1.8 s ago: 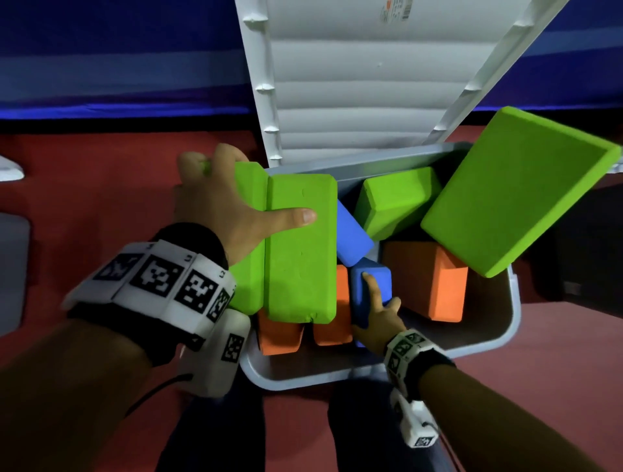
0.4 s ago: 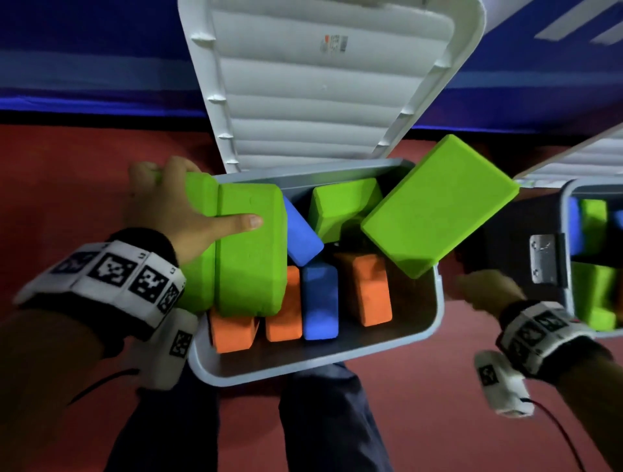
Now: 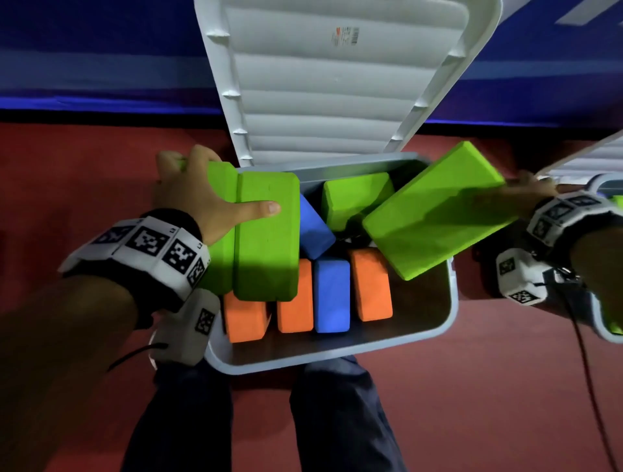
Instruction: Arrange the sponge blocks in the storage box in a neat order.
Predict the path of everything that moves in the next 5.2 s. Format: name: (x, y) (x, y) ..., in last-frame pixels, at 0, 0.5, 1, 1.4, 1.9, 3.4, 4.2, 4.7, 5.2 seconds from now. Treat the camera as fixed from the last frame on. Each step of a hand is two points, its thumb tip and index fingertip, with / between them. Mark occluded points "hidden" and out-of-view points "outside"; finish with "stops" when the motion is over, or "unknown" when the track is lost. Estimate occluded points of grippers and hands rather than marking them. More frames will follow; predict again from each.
green sponge block: (220, 229) (219, 231) (192, 198) (206, 185) (228, 172) (184, 225) (196, 247) (195, 238) (194, 230)
green sponge block: (267, 236) (266, 237) (260, 236) (270, 240) (330, 216) (260, 261) (257, 286) stops
green sponge block: (438, 209) (455, 240) (462, 252) (420, 289) (394, 264) stops
blue sponge block: (313, 229) (313, 229) (313, 229) (313, 229) (313, 229) (313, 229) (294, 210) (277, 215) (263, 220)
left hand: (275, 207)/(221, 166) (277, 205)/(222, 166) (286, 235)/(209, 151) (300, 246)/(238, 157) (274, 218)/(248, 128) (272, 240)/(203, 199) (276, 295)/(214, 226) unknown
right hand: (451, 195)/(500, 183) (448, 276)/(520, 239) (446, 289)/(522, 267) (406, 322)/(462, 301) (377, 278)/(416, 270) (253, 275)/(281, 255) (277, 226)/(307, 220) unknown

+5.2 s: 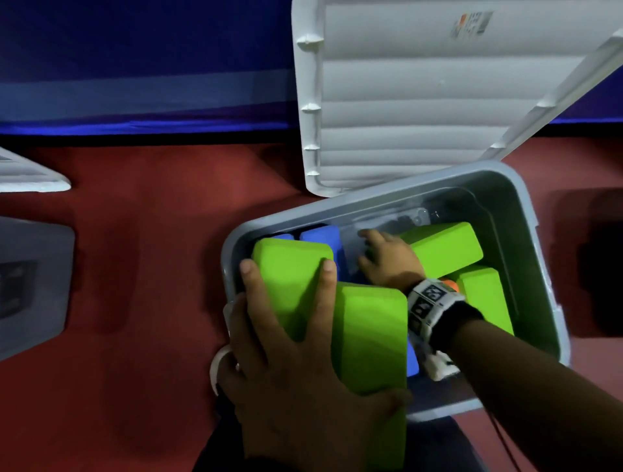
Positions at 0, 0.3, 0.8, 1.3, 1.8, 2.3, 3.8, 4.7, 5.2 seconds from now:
green sponge block: (290, 282) (297, 296) (294, 296) (294, 309) (292, 300) (275, 295) (342, 284) (343, 280) (334, 299)
green sponge block: (372, 355) (380, 361) (377, 364) (379, 374) (378, 374) (352, 364) (413, 363) (414, 362) (440, 385)
green sponge block: (443, 249) (424, 247) (402, 235) (423, 232) (451, 267) (371, 244) (398, 257) stops
orange sponge block: (451, 286) (451, 286) (451, 286) (451, 286) (451, 286) (451, 286) (454, 330) (441, 338) (465, 352)
left hand: (438, 342)/(355, 227) (434, 435)/(345, 293) (428, 435)/(342, 294) (424, 463)/(346, 308) outside/(345, 306) (398, 420)/(314, 288) (470, 409)/(376, 282) (463, 411)/(376, 280) (448, 361)/(393, 290)
right hand: (363, 260)/(367, 235) (415, 291)/(405, 228) (390, 250)/(421, 216) (409, 238)/(450, 189) (453, 274)/(519, 235) (349, 260)/(397, 224) (436, 329)/(453, 282) (416, 370)/(437, 313) (494, 333)/(501, 275)

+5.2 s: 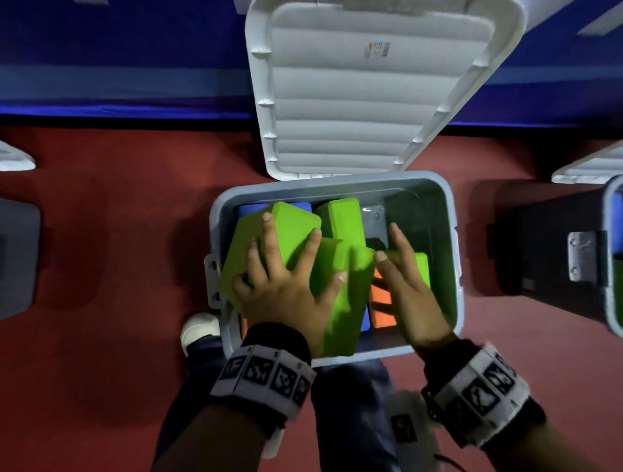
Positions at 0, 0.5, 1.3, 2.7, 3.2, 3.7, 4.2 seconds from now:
green sponge block: (277, 243) (236, 229) (401, 216) (364, 224) (357, 230) stops
green sponge block: (345, 295) (351, 298) (470, 233) (396, 216) (389, 230) stops
blue sponge block: (366, 318) (366, 318) (366, 318) (366, 318) (345, 295) (326, 303) (325, 303)
orange sponge block: (382, 302) (382, 302) (382, 302) (382, 302) (382, 302) (378, 295) (373, 290)
left hand: (345, 273)/(317, 235) (263, 265)/(229, 175) (425, 256)/(408, 186) (354, 277)/(352, 240) (353, 324)/(354, 290) (335, 346)/(340, 310) (275, 309)/(235, 296)
right hand: (369, 252)/(383, 222) (365, 304)/(414, 241) (453, 258)/(496, 211) (378, 247)/(393, 189) (379, 265)/(388, 225) (377, 333)/(385, 295) (349, 316)/(376, 297)

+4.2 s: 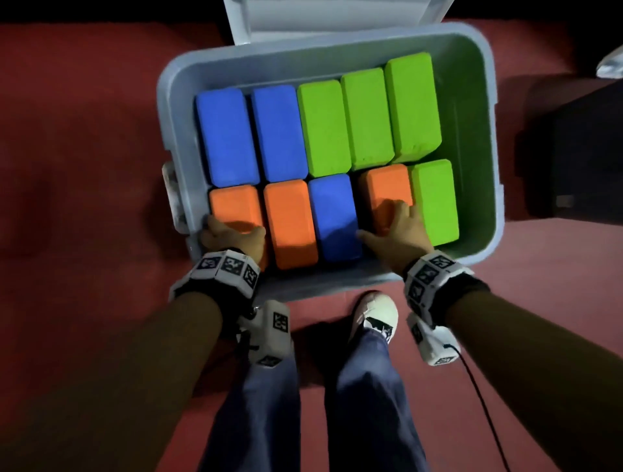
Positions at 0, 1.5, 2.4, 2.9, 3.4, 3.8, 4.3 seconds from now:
green sponge block: (435, 201) (420, 204) (393, 231) (403, 227) stops
orange sponge block: (388, 198) (377, 203) (352, 216) (361, 224) stops
left hand: (262, 227)/(208, 216) (389, 227)/(350, 192) (351, 258)/(360, 227) (472, 183)/(445, 137) unknown
right hand: (358, 232)/(391, 210) (409, 199)/(424, 194) (367, 226)/(382, 166) (509, 225)/(497, 201) unknown

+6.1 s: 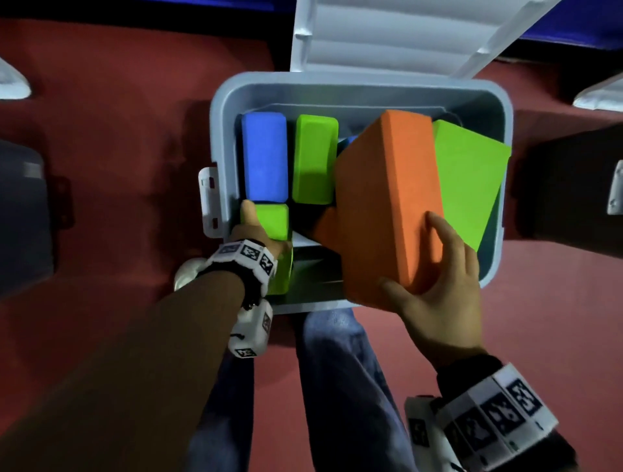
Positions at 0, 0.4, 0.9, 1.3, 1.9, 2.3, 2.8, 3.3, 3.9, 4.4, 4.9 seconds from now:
orange sponge block: (389, 209) (356, 183) (265, 156) (261, 140) (261, 141) (269, 145) (273, 149) (279, 146) (280, 146) (277, 147) (285, 144)
green sponge block: (470, 183) (470, 183) (470, 183) (470, 183) (470, 183) (470, 183) (470, 183) (470, 183) (449, 195) (456, 190) (476, 217)
orange sponge block: (324, 229) (331, 230) (337, 230) (335, 224) (323, 237) (314, 242) stops
blue sponge block: (346, 145) (346, 145) (346, 145) (346, 145) (346, 145) (346, 145) (361, 145) (362, 145) (376, 149) stops
right hand: (384, 287)/(427, 213) (341, 269)/(386, 192) (340, 260)/(356, 222) (333, 248)/(362, 216) (307, 231)/(347, 225) (304, 212)/(335, 216) (351, 189)/(380, 148) (346, 159)/(364, 137) (432, 228)/(403, 243) (454, 213)/(419, 236) (481, 250)/(522, 243)

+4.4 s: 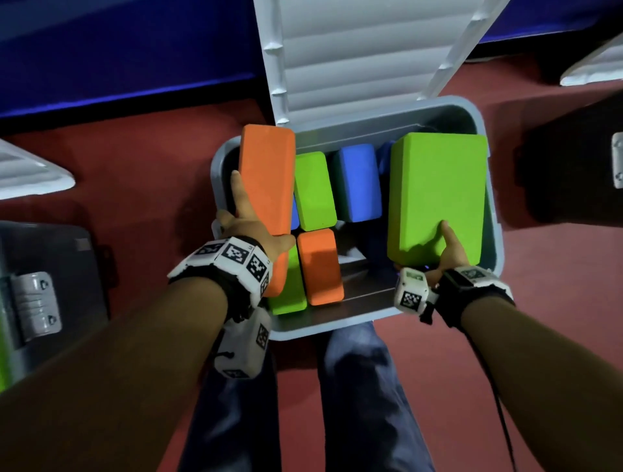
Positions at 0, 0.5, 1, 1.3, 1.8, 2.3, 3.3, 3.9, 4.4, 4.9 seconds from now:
orange sponge block: (267, 195) (273, 190) (272, 192) (271, 192) (275, 193) (273, 197) (278, 198) (279, 196) (282, 197) (452, 156)
green sponge block: (439, 199) (447, 226) (384, 245) (353, 245) (360, 246) (360, 246) (360, 246) (360, 246) (360, 246) hidden
blue sponge block: (386, 159) (386, 159) (386, 159) (386, 159) (386, 159) (397, 161) (431, 151) (393, 157) (390, 168) (409, 122)
blue sponge block: hidden hidden (400, 206) (400, 206) (405, 217) (405, 248) stops
left hand: (290, 237)/(231, 173) (296, 236)/(236, 173) (295, 237)/(236, 173) (294, 237)/(235, 173) (298, 239)/(238, 173) (294, 240)/(235, 175) (298, 244)/(237, 176) (302, 241)/(240, 173) (306, 240)/(245, 173) (421, 252)/(442, 142)
right hand: (440, 221)/(412, 247) (454, 257)/(501, 242) (369, 268)/(430, 228) (332, 248)/(383, 233) (381, 221)/(397, 211) (403, 192)/(426, 156) (419, 172)/(457, 153) (369, 177)/(411, 172) (382, 175)/(403, 175) (547, 77)/(479, 118)

